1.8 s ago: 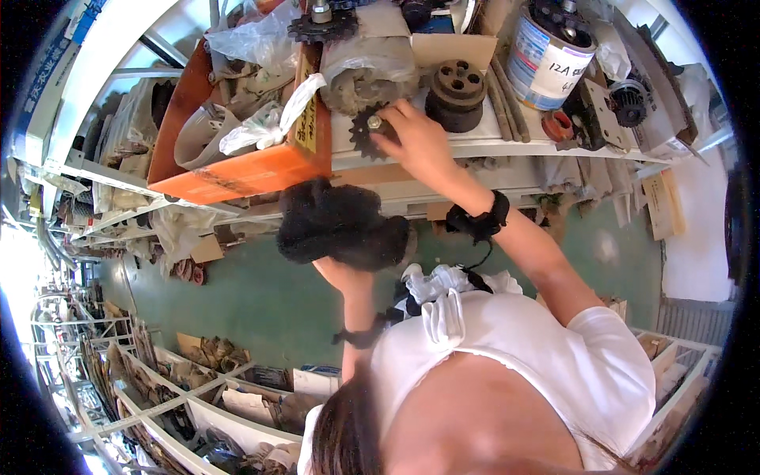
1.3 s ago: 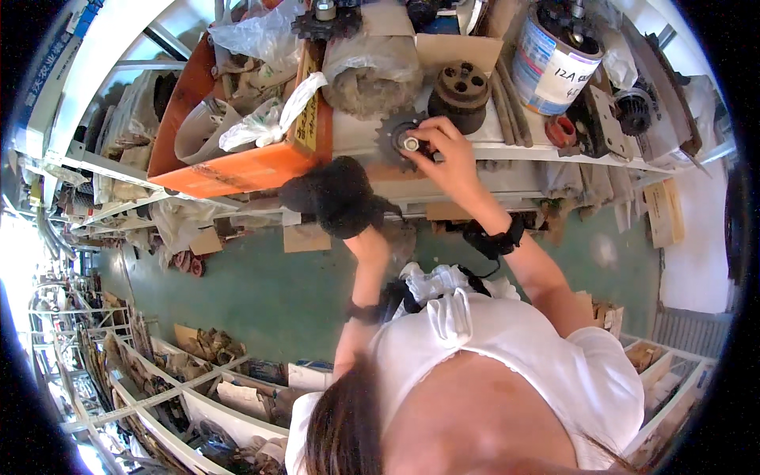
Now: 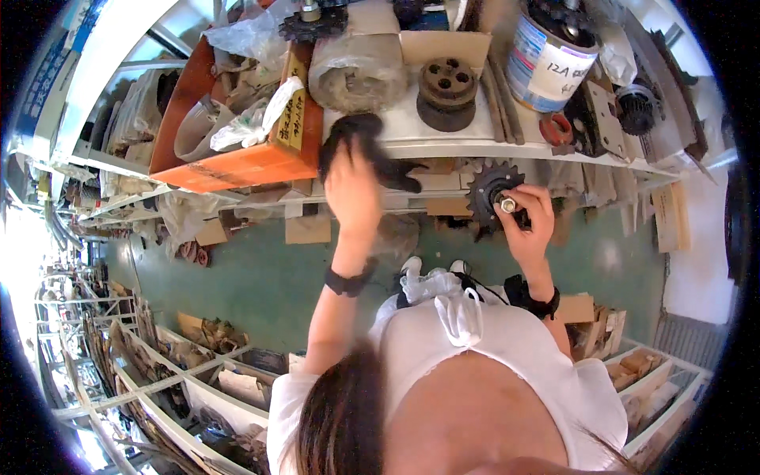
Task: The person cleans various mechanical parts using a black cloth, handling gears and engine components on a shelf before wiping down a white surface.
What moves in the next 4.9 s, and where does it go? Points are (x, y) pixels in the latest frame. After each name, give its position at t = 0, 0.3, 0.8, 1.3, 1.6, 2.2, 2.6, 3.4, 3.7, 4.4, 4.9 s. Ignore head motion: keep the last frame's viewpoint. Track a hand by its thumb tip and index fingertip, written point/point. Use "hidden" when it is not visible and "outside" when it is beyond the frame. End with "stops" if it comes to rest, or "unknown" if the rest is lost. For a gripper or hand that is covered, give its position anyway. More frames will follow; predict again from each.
black toothed sprocket with bolt: (499, 197) (507, 205) (524, 213) (530, 220) (548, 231) (550, 234) (538, 227) (523, 220) (535, 229) (508, 217) (523, 235)
black cloth: (363, 147) (347, 132) (419, 146) (355, 144) (418, 149) (384, 148) (402, 155) (364, 153) (355, 144) (362, 177) (404, 142)
left hand: (365, 162)/(352, 137) (356, 143)/(345, 130) (446, 152)/(442, 142) (374, 150)/(365, 145) (441, 154)/(440, 147) (407, 161)/(406, 151) (393, 157)/(391, 142) (378, 130)/(343, 119) (367, 154)/(344, 140) (355, 179)/(340, 155) (433, 161)/(428, 137)
right hand: (498, 205)/(508, 195) (506, 216)/(517, 205) (522, 224)/(532, 212) (530, 231)/(540, 220) (547, 238)/(558, 227) (550, 243)/(561, 234) (540, 236)/(548, 225) (525, 230)/(532, 216) (537, 238)/(545, 226) (513, 229)/(520, 214) (525, 244)/(533, 232)

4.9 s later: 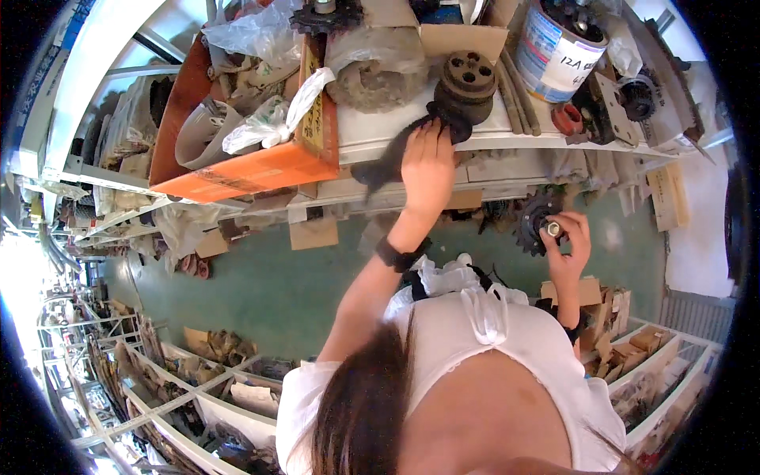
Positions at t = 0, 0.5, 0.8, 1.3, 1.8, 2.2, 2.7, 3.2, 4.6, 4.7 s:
black toothed sprocket with bolt: (543, 223) (542, 234) (556, 238) (515, 186) (372, 119) (384, 116) (384, 116) (384, 116) hidden hidden
black cloth: (418, 137) (372, 143) (404, 139) (435, 204) (371, 205) (438, 226) (520, 242) (620, 255) (573, 395) (563, 401)
left hand: (448, 154)/(443, 130) (373, 151)/(366, 134) (442, 145)/(437, 132) (393, 183)/(388, 191) (364, 207)/(363, 214) (425, 215)/(415, 213) (526, 229)/(515, 222) (630, 231)/(613, 233) (598, 367)/(589, 371) (590, 372)/(581, 376)
right hand: (543, 232)/(551, 219) (544, 243)/(553, 231) (557, 247)/(566, 236) (518, 196)/(527, 180) (373, 124)/(377, 108) (434, 168)/(445, 144) (527, 305)/(532, 306) (556, 299)/(564, 296) (549, 391)/(540, 415) (542, 397)/(530, 420)

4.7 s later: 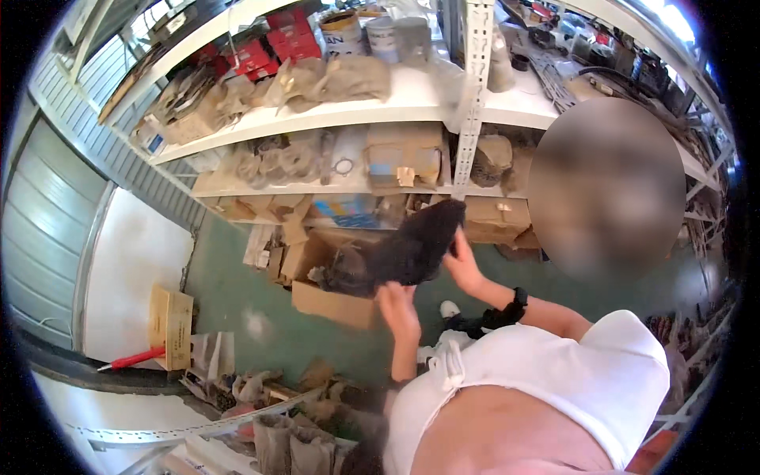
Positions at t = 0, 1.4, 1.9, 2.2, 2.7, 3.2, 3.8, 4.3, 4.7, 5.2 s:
black cloth: (413, 247) (440, 174) (432, 162) (433, 152) (436, 147) (440, 142) (384, 132) (416, 129) (345, 132) (424, 129)
left hand: (388, 287)/(395, 280) (347, 104)/(346, 90) (355, 93)/(348, 90) (357, 91)/(350, 90) (363, 80)/(358, 81) (369, 84)/(364, 80) (356, 157)/(347, 138) (407, 161)/(392, 134) (347, 153)/(328, 129) (403, 134)/(401, 114)
right hand: (436, 256)/(445, 224) (468, 161)/(446, 161) (459, 147)/(439, 147) (456, 140)/(445, 138) unknown

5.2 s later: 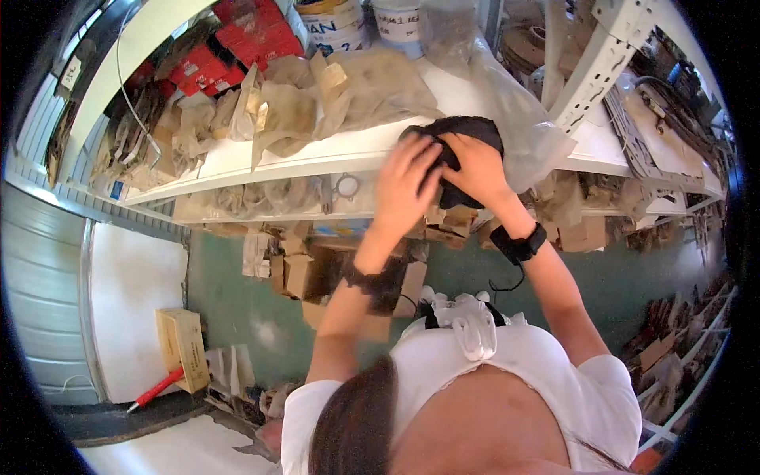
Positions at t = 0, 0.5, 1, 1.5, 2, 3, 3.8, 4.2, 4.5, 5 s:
black cloth: (458, 154) (436, 157) (440, 163) (432, 166) (432, 180) (428, 222) (364, 103) (370, 130) (371, 127) (348, 103)
tan plastic bag of parts with label: (373, 90) (377, 84) (372, 88) (352, 107) (355, 113) (434, 92) stops
left hand: (436, 171)/(434, 144) (378, 105)/(380, 89) (363, 115)/(370, 102) (304, 77)/(291, 83) (334, 86)/(327, 102) (387, 175)/(345, 142) (387, 129)/(360, 109) (398, 169)/(381, 150) (402, 164)/(378, 148) (382, 129)/(361, 112)
right hand: (447, 165)/(446, 138) (434, 166)/(432, 139) (436, 163)/(431, 150) (432, 173)/(425, 157) (435, 206)/(428, 187) (447, 218)/(432, 186) (347, 89)/(348, 69) (364, 128)/(363, 100) (352, 128)/(354, 99) (348, 101)/(349, 96)

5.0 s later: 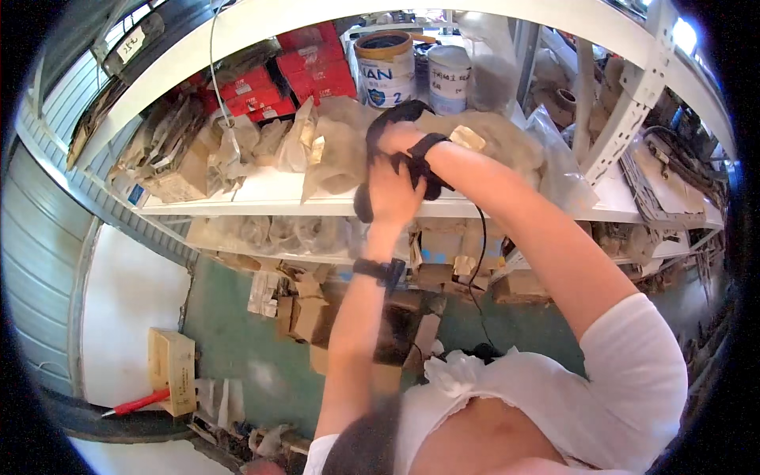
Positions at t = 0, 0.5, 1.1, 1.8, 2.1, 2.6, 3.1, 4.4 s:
black cloth: (397, 148) (425, 186) (412, 171) (409, 177) (411, 173) (484, 217) (517, 216) (513, 283)
left hand: (431, 177)/(411, 159) (450, 242)/(438, 221) (429, 218)/(413, 190) (407, 199)/(389, 171) (402, 205)/(395, 179) (482, 263)/(492, 235) (503, 252)/(509, 227) (547, 235)/(534, 209)
right hand: (395, 147)/(395, 142) (418, 212)/(419, 201) (387, 174)/(391, 157) (373, 165)/(381, 152) (391, 171)/(395, 171) (497, 224)/(495, 211) (511, 200)/(519, 189) (522, 282)/(530, 268)

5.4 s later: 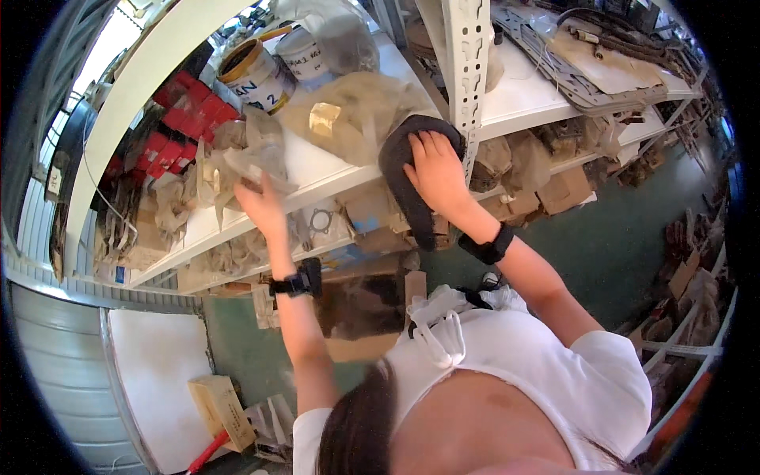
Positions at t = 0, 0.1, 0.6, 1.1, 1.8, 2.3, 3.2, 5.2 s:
black cloth: (416, 169) (418, 163) (422, 164) (418, 165) (434, 122) (434, 135) (433, 125) (504, 149)
tan plastic bag of parts with label: (351, 116) (351, 116) (349, 111) (345, 120) (327, 134) stops
left hand: (257, 173)/(242, 175) (275, 165)/(242, 167) (378, 123)/(378, 120) (340, 153)/(344, 145) (449, 188)/(431, 153) (419, 186)/(420, 154) (422, 172)/(418, 140) (500, 216)/(495, 199)
right hand: (412, 167)/(417, 138) (411, 163)/(416, 135) (414, 162)/(415, 135) (422, 163)/(422, 140) (401, 101)/(410, 82) (417, 133)/(424, 106) (433, 130)/(434, 116) (484, 138)/(472, 118)

